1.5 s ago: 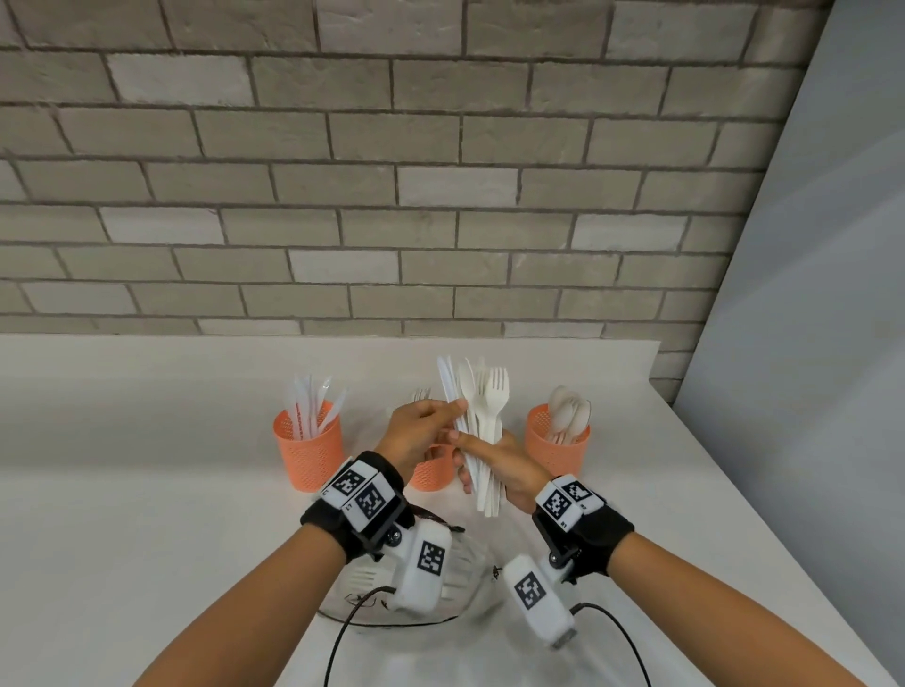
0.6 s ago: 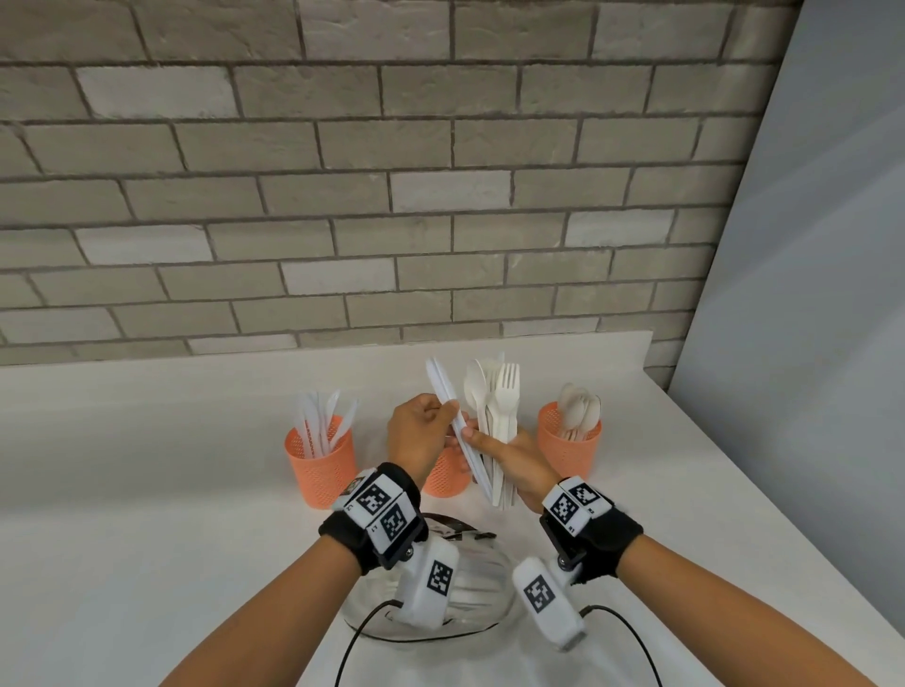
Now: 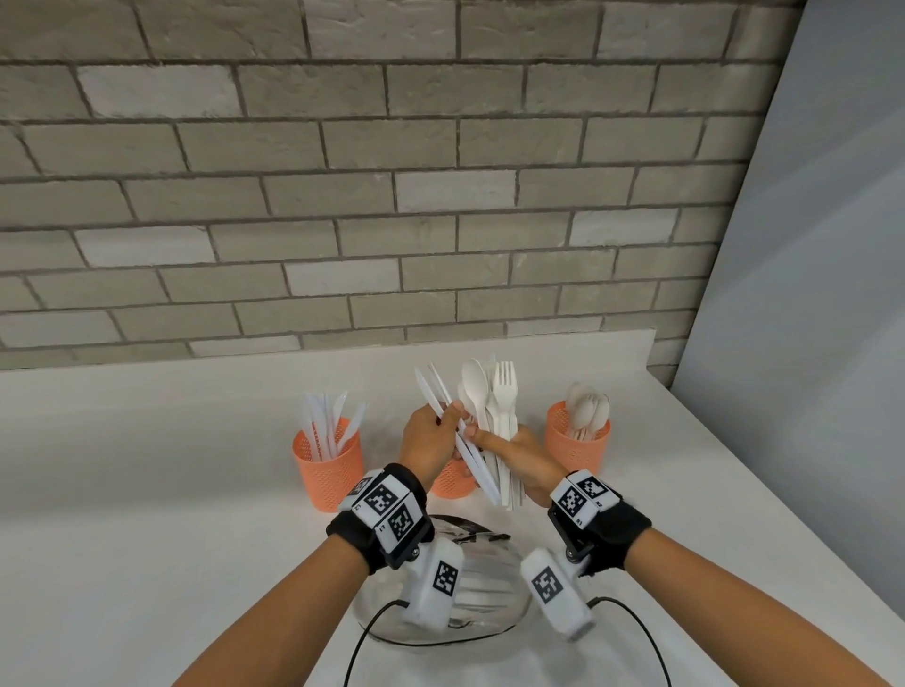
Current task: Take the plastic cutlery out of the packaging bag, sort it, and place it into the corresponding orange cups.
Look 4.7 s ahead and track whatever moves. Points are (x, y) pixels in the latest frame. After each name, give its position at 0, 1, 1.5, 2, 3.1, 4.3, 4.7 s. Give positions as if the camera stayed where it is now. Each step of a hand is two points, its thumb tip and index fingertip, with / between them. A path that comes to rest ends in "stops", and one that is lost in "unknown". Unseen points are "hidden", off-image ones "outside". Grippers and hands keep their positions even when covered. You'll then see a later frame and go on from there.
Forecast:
bunch of white plastic cutlery: (498, 422) (470, 433) (471, 424) (502, 421) (485, 425) (458, 403) (455, 404)
bunch of white plastic knives: (454, 429) (427, 451) (443, 393) (425, 408) (430, 415) (325, 425) (329, 426)
left hand: (454, 400)/(467, 418) (480, 397)/(497, 404) (486, 401)/(476, 398) (432, 367)/(454, 385) (456, 402)/(452, 408) (339, 381)/(331, 398) (330, 383)/(335, 390)
right hand: (463, 428)/(457, 433) (444, 453)/(455, 466) (454, 457)/(453, 446) (469, 423)/(472, 434) (457, 424)/(446, 441) (429, 408)/(435, 418) (428, 410)/(435, 420)

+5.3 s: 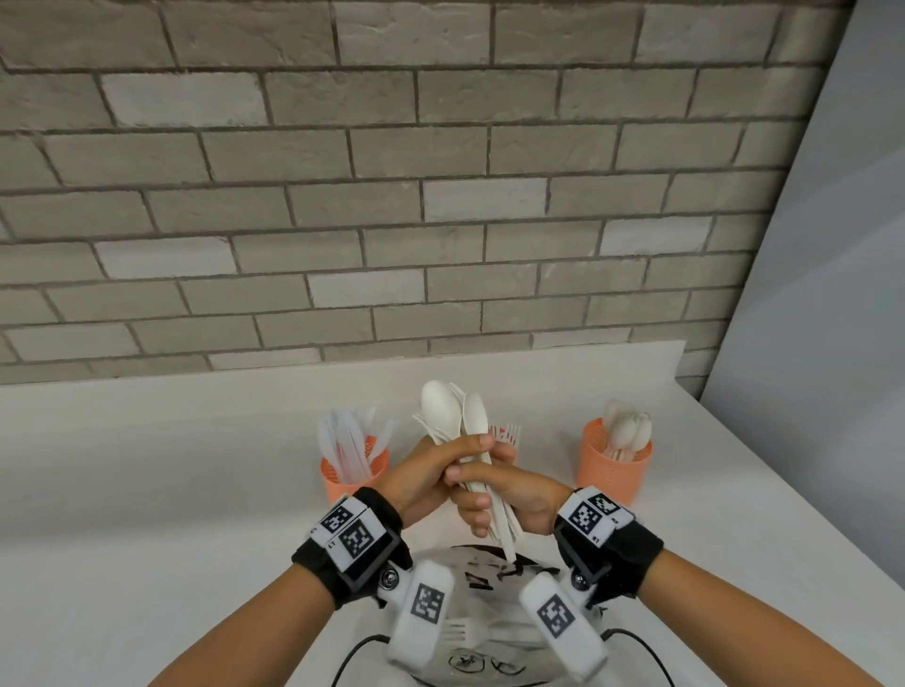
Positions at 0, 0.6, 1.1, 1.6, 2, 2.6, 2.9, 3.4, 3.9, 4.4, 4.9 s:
bunch of white plastic cutlery: (470, 453) (475, 431) (500, 433) (530, 431) (533, 426) (547, 430) (542, 433) (543, 438) (549, 436) (552, 435) (541, 448)
bunch of white plastic forks: hidden hidden hidden (464, 428) (468, 414) (462, 420) (470, 419) (473, 425) (491, 438) (484, 431) (476, 431)
left hand: (494, 439)/(506, 445) (499, 408)/(493, 416) (485, 411)/(477, 417) (451, 399)/(464, 393) (511, 393)/(509, 416) (459, 385)/(483, 403) (510, 402)/(512, 408) (489, 408)/(498, 421) (521, 412)/(529, 432) (486, 408)/(505, 420) (527, 403)/(522, 426)
right hand: (438, 468)/(461, 491) (460, 441)/(452, 439) (474, 434)/(469, 448) (505, 428)/(498, 444) (505, 420)/(494, 436) (518, 426)/(504, 432) (512, 427)/(497, 432) (521, 425)/(499, 436) (519, 427)/(512, 440) (519, 432)/(507, 441) (498, 448)/(497, 474)

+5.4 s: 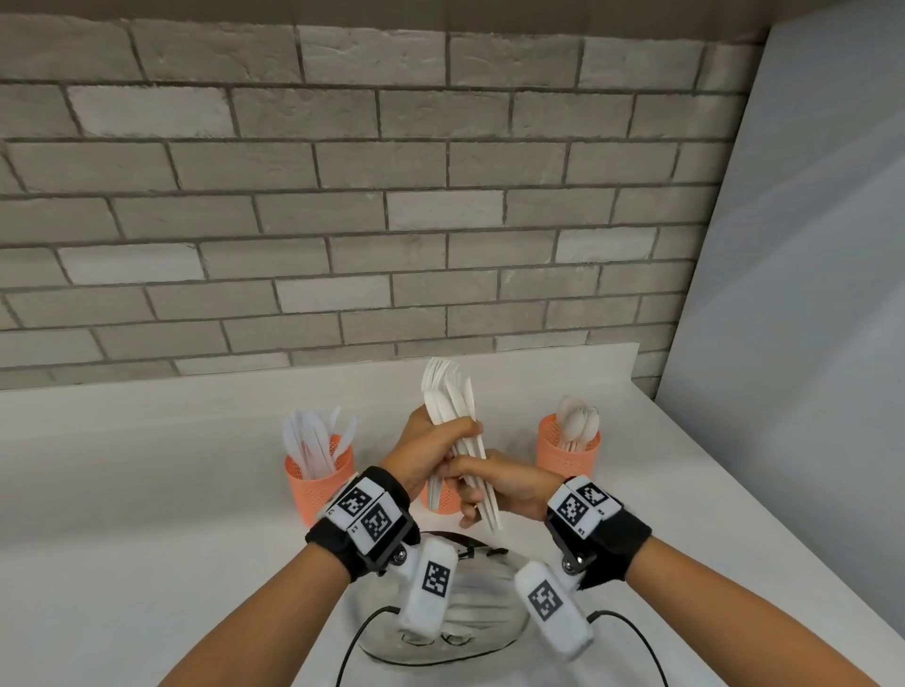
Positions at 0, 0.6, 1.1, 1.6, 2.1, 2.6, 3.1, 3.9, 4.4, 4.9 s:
bunch of white plastic cutlery: (468, 442) (492, 418) (483, 426) (502, 430) (517, 436) (565, 400) (596, 387) (570, 420) stops
bunch of white plastic forks: (436, 422) (419, 424) (434, 421) (451, 433) (422, 412) (422, 420) (408, 384) (446, 417) (457, 436) (452, 437)
left hand: (485, 425)/(478, 414) (440, 379)/(445, 404) (463, 393)/(461, 420) (472, 416)/(479, 433) (435, 395)/(438, 399) (446, 383)/(441, 426) (421, 348)/(423, 384) (461, 406)/(453, 394) (448, 405)/(445, 412) (481, 422)/(448, 403)
right hand: (434, 470)/(446, 485) (480, 421)/(468, 434) (469, 419)/(454, 424) (493, 415)/(470, 434) (506, 422)/(484, 436) (537, 399)/(547, 410) (578, 368)/(573, 393) (565, 417)/(564, 408) (565, 416)/(560, 399) (550, 425)/(560, 408)

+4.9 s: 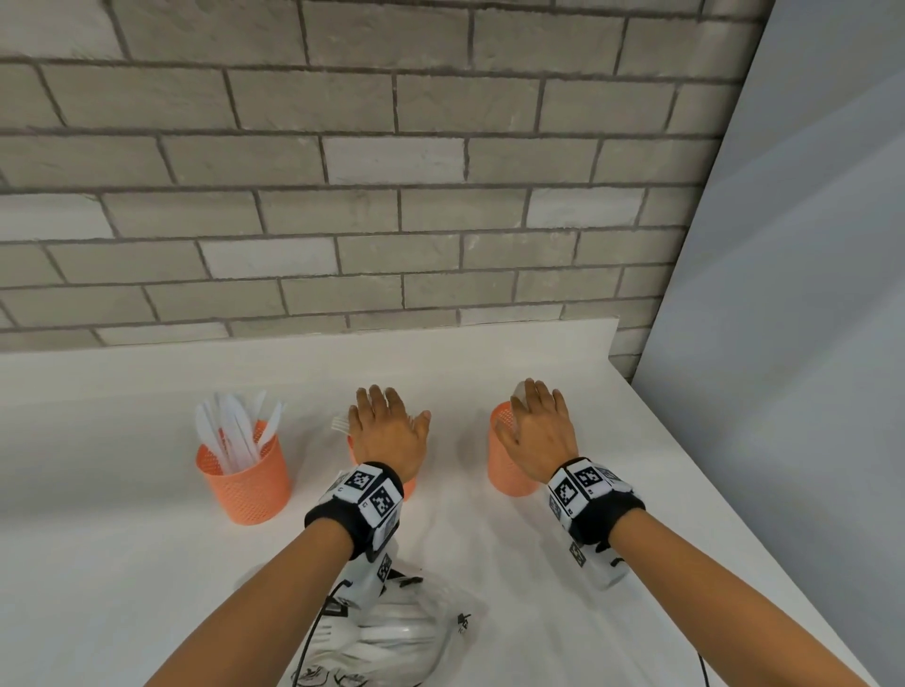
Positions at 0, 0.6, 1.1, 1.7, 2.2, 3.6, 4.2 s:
clear plastic packaging bag: (376, 630) (376, 630) (376, 630) (342, 592) (342, 598) (336, 591) (332, 593)
bunch of white plastic cutlery: hidden hidden hidden hidden (328, 614) (331, 579) (331, 568)
left hand: (422, 412)/(389, 388) (382, 407)/(393, 403) (292, 620)/(292, 627) (257, 652)/(284, 575) (256, 641)/(279, 566) (262, 625)/(273, 553) (237, 590)/(263, 544)
right hand: (498, 418)/(516, 396) (419, 417)/(413, 397) (360, 629)/(366, 636) (354, 635)/(354, 558) (355, 639)/(344, 587) (356, 615)/(361, 582) (340, 616)/(341, 573)

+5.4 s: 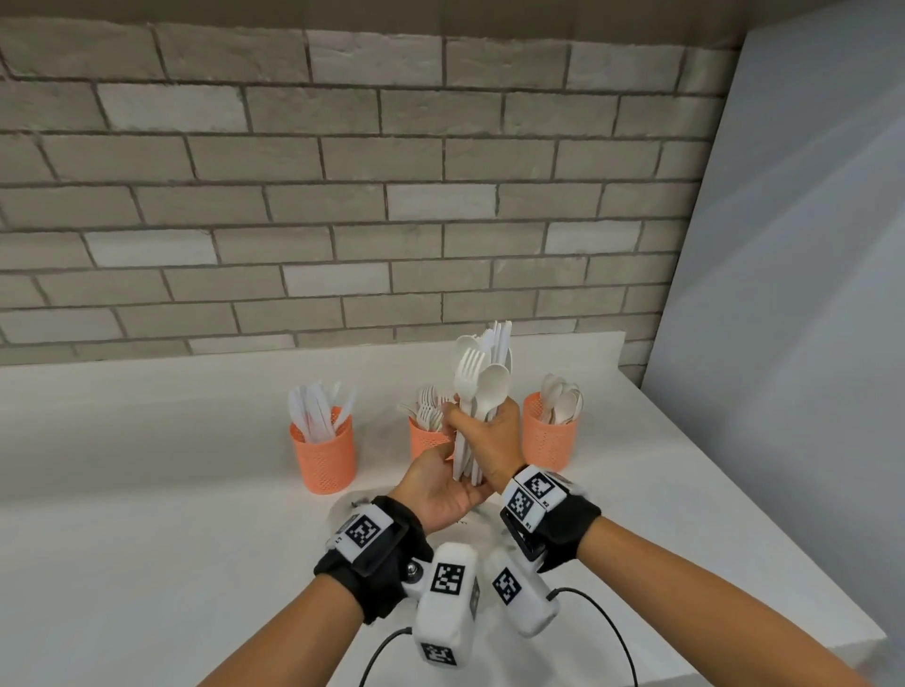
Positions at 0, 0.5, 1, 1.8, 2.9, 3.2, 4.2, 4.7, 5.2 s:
bunch of white plastic cutlery: (478, 397) (492, 397) (485, 420) (483, 397) (477, 406) (479, 408) (477, 417) (483, 415) (484, 413)
bunch of white plastic knives: hidden hidden hidden hidden (435, 392) (436, 394) (392, 378) (405, 375) (419, 377)
left hand: (463, 432)/(499, 441) (473, 434)/(485, 429) (510, 411)/(517, 417) (456, 358)/(459, 367) (433, 364)/(428, 371) (431, 368)/(427, 374) (401, 353)/(408, 356) (425, 366)/(426, 371) (438, 366)/(436, 379)
right hand: (446, 408)/(452, 401) (467, 418)/(469, 415) (467, 445)/(477, 448) (455, 416)/(459, 413) (452, 408)/(448, 416) (458, 403)/(446, 415) (453, 424)/(438, 422) (456, 421)/(451, 430) (457, 416)/(443, 422)

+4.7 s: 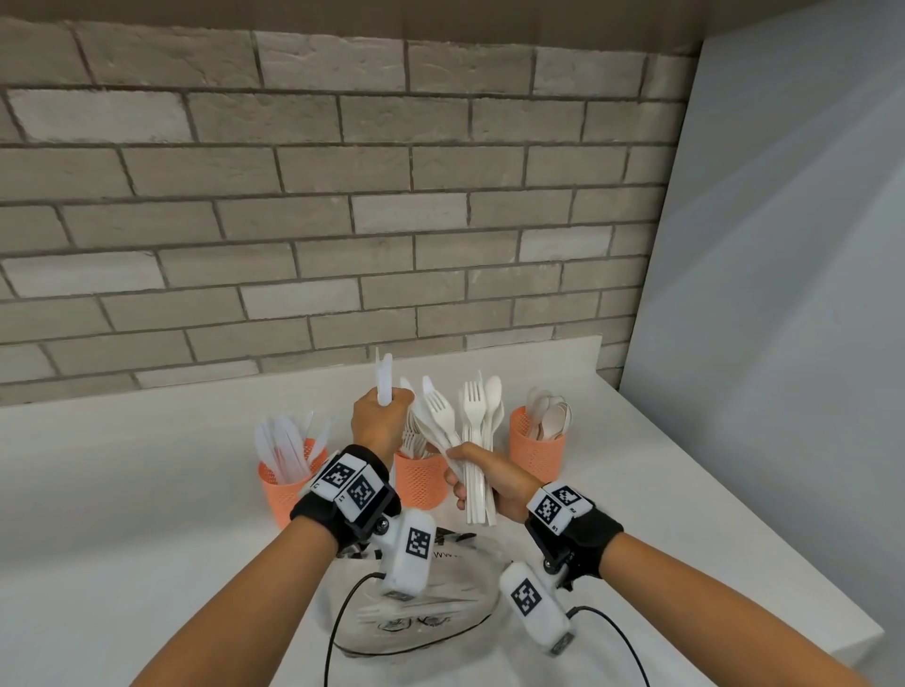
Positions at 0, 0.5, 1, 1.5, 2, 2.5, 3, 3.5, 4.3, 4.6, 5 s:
bunch of white plastic cutlery: (472, 442) (473, 438) (475, 445) (464, 443) (461, 440) (446, 438) (435, 424) (435, 422) (432, 422) (432, 428) (450, 429)
bunch of white plastic knives: (386, 405) (401, 406) (358, 379) (383, 414) (376, 388) (363, 389) (262, 399) (275, 411) (279, 441) stops
left hand: (406, 392)/(408, 398) (421, 391)/(419, 406) (345, 350)/(352, 357) (420, 388)/(412, 403) (405, 371)/(403, 381) (372, 360)/(386, 377) (272, 358)/(275, 393) (297, 379)/(299, 412) (331, 383)/(341, 380) (422, 398)/(408, 406) (435, 404)/(431, 423)
right hand: (444, 451)/(440, 461) (444, 444)/(430, 451) (447, 457)/(433, 455) (438, 455)/(430, 453) (436, 455)/(419, 453) (421, 455)/(421, 460) (403, 422)/(404, 436) (406, 418)/(410, 434) (403, 418)/(406, 432) (410, 426)/(410, 440) (426, 419)/(427, 437)

